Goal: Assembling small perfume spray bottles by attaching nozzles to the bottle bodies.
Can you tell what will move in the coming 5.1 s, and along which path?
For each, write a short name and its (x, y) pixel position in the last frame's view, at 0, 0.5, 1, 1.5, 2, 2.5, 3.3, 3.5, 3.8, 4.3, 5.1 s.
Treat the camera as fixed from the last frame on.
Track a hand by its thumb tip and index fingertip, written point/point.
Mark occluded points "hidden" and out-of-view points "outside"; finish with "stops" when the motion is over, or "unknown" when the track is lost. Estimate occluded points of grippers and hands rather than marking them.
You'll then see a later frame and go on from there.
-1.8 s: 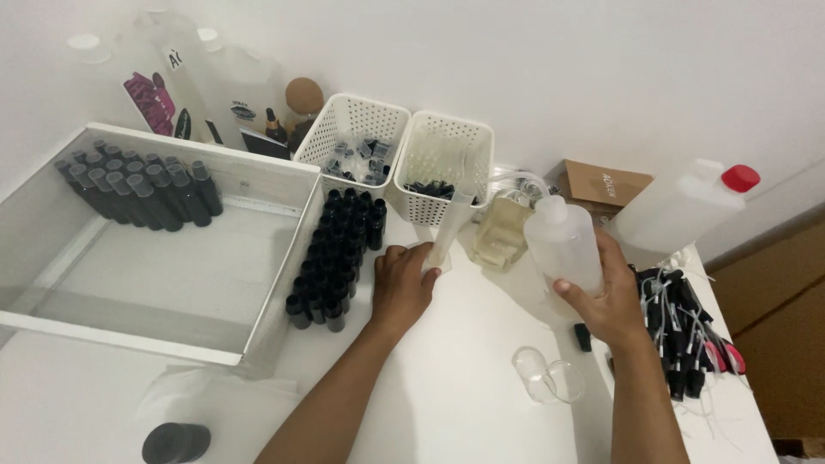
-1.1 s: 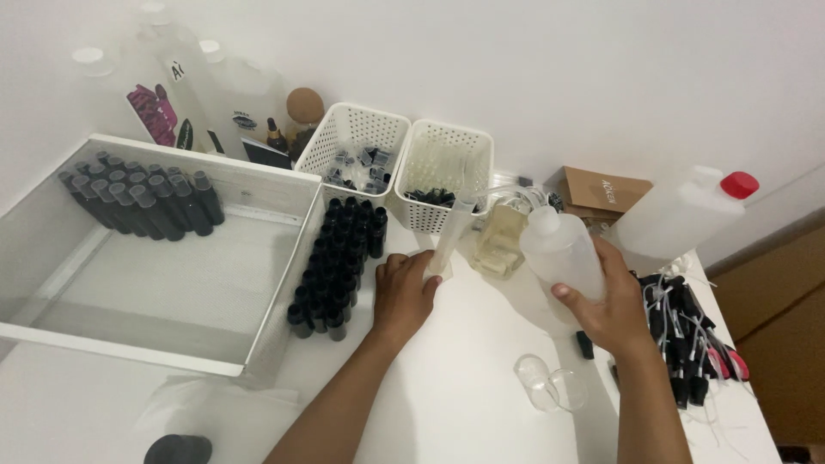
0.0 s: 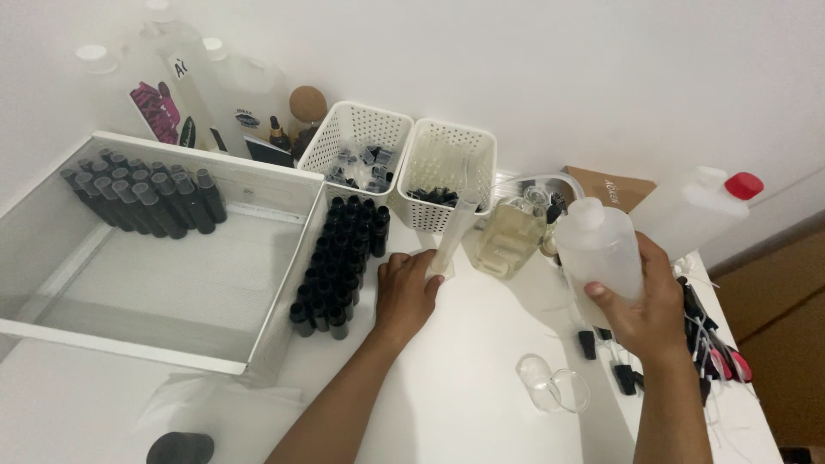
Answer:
translucent squeeze wash bottle: (598, 255) (602, 256) (603, 256) (602, 256) (597, 259) (590, 258) (597, 248) (583, 252) (521, 255) stops
clear graduated cylinder: (451, 238) (451, 238) (451, 238) (451, 238) (451, 238) (451, 238) (451, 238) (451, 238) (451, 238) (451, 238) (465, 222)
small glass beaker: (552, 385) (552, 385) (552, 385) (552, 385) (552, 385) (552, 385) (552, 385) (552, 385) (552, 385) (552, 385) (427, 245)
left hand: (437, 280)/(436, 255) (438, 279)/(437, 256) (436, 280)/(436, 254) (438, 279)/(436, 255) (438, 280)/(437, 256) (438, 280)/(437, 257) (440, 278)/(433, 249) (436, 277)/(431, 247) (422, 278)/(431, 247) (442, 268)/(449, 260) (439, 267)/(414, 237)
right hand: (595, 285)/(630, 236) (591, 287)/(626, 237) (590, 287)/(627, 237) (592, 286)/(625, 237) (586, 287)/(620, 238) (586, 287)/(619, 238) (575, 273)/(612, 242) (558, 276)/(600, 253) (563, 288)/(634, 251) (568, 419)/(557, 374) (453, 228)/(471, 205)

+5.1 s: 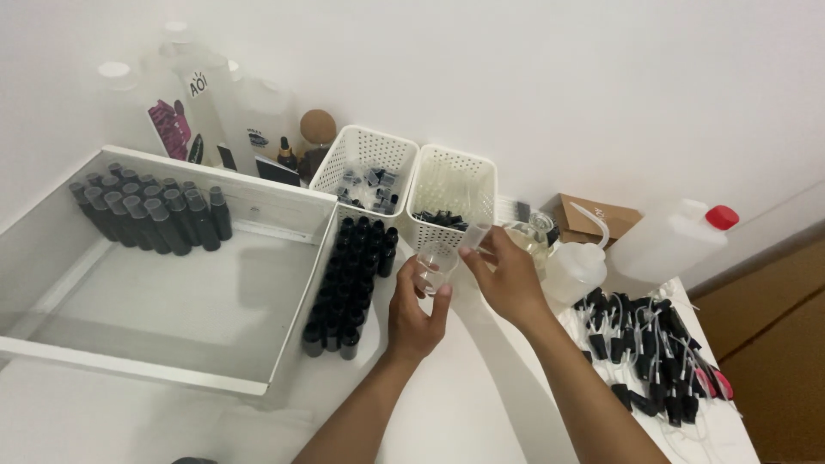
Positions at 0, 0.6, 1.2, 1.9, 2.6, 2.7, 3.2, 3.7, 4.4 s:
clear graduated cylinder: (472, 245) (523, 246) (496, 248) (494, 244) (495, 243) (495, 242) stops
small glass beaker: (434, 267) (443, 269) (451, 268) stops
right hand: (461, 251)/(476, 229) (539, 266)/(540, 239) (512, 262)/(505, 240) (513, 251)/(499, 232) (516, 252)/(501, 234) (516, 252)/(502, 234) (519, 248)/(505, 227) (521, 245)/(506, 226) (523, 241)/(510, 225)

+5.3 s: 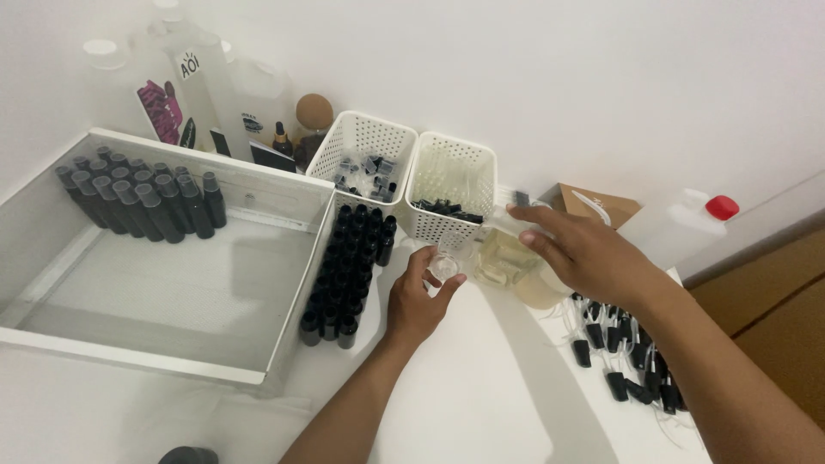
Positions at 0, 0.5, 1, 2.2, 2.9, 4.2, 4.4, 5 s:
clear graduated cylinder: (500, 223) (498, 221) (495, 223) (475, 252) (489, 230) (487, 238) stops
small glass beaker: (450, 259) (450, 259) (449, 260) (449, 264) (441, 265) (518, 252) (529, 254) (525, 260)
small black perfume bottle: (347, 333) (347, 333) (347, 333) (347, 333) (347, 333) (347, 333) (359, 338) (401, 358)
left hand: (460, 278)/(433, 252) (461, 277)/(433, 252) (462, 277)/(434, 251) (462, 280)/(443, 250) (458, 275)/(430, 252) (449, 322)/(444, 297) (353, 316)/(349, 310) (392, 351)/(388, 344)
right hand: (528, 233)/(513, 215) (525, 233)/(510, 216) (520, 233)/(505, 215) (494, 263)/(479, 250) (484, 230)/(500, 220) (504, 274)/(528, 241) (518, 277)/(541, 239) (513, 284)/(525, 255)

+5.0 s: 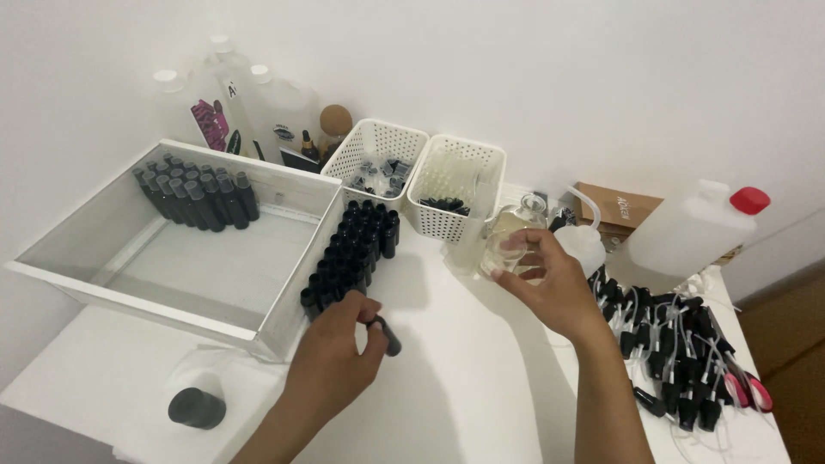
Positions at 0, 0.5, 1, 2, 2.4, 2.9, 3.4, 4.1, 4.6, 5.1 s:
small glass beaker: (511, 250) (509, 251) (523, 252) (524, 158) (507, 156) (500, 160) (496, 160) (487, 156) stops
small black perfume bottle: (383, 335) (420, 233) (433, 199) (460, 195) stops
left hand: (374, 327)/(371, 321) (424, 228)/(422, 223) (437, 196)/(436, 186) (466, 205)/(460, 176) (466, 205)/(461, 176) (468, 205)/(466, 176) (465, 206)/(464, 177) (461, 203)/(460, 174) stops
right hand: (496, 273)/(513, 246) (494, 275)/(517, 241) (505, 272)/(532, 235) (516, 182)/(528, 132) (512, 181)/(509, 128) (507, 184)/(493, 131) (507, 181)/(487, 134) (501, 178)/(479, 131) stops

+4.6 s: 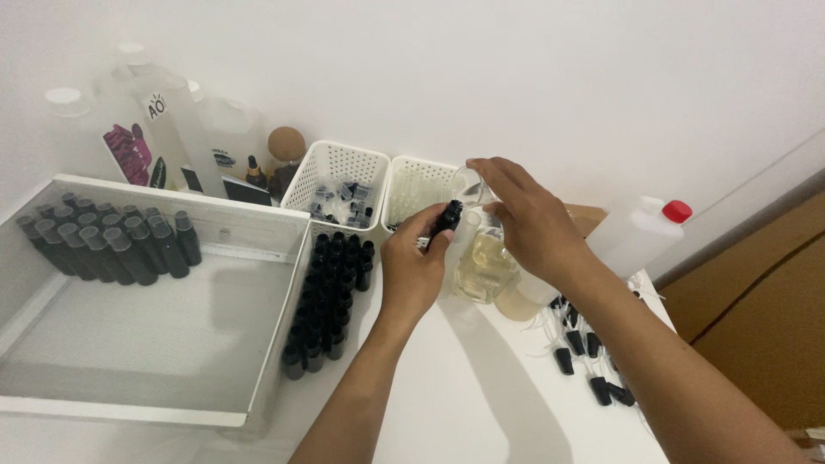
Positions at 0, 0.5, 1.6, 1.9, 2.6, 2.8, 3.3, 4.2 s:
small glass beaker: (470, 187) (470, 187) (465, 186) (463, 185) (454, 184) (450, 184) (456, 189) (527, 360)
small black perfume bottle: (443, 223) (444, 223) (443, 222) (441, 222) (436, 221) (434, 220) (434, 223) (404, 211)
left hand: (448, 234)/(445, 206) (446, 234)/(445, 206) (445, 233)/(442, 205) (445, 233)/(442, 204) (439, 232)/(436, 204) (436, 230)/(435, 203) (435, 231)/(435, 205) (403, 219)/(393, 193)
right hand: (494, 208)/(469, 167) (493, 208)/(468, 167) (492, 204)/(462, 166) (493, 201)/(459, 166) (505, 208)/(452, 167) (504, 207)/(441, 170) (496, 202)/(436, 186) (586, 396)/(582, 364)

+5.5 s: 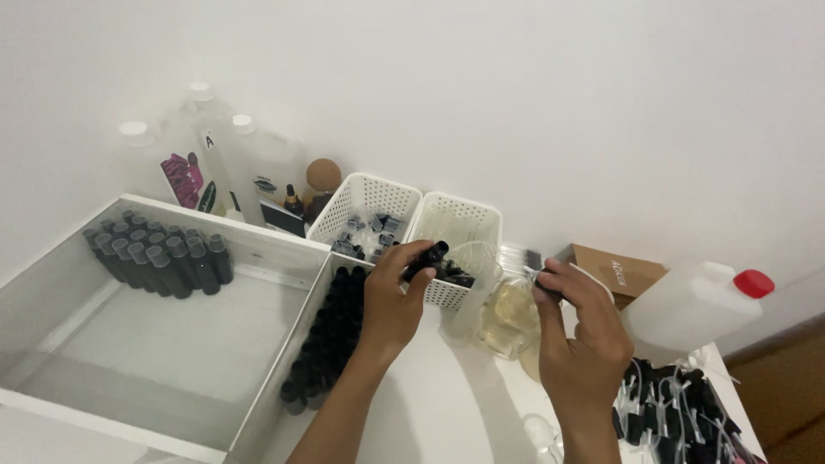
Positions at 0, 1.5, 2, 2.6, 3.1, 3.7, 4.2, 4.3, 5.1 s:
small black perfume bottle: (425, 260) (466, 302) (460, 293) (482, 300) (480, 296) (476, 306) (489, 322) (487, 320) (454, 274)
black spray nozzle with dip tube: (547, 284) (502, 294) (490, 282) (506, 283) (499, 278) (493, 275) (514, 285) (515, 289) (456, 251)
left hand: (430, 266)/(432, 245) (483, 294)/(491, 291) (470, 284)/(484, 278) (482, 290)/(497, 297) (475, 284)/(478, 315) (471, 278)/(488, 301) (491, 313)/(510, 312) (488, 320)/(515, 294) (457, 295)/(467, 268)
right hand: (542, 287)/(545, 278) (516, 294)/(510, 267) (498, 292)/(495, 269) (494, 289)/(494, 282) (498, 296)/(482, 265) (498, 295)/(488, 257) (512, 293)/(471, 281) (508, 299)/(484, 295) (463, 257)/(448, 267)

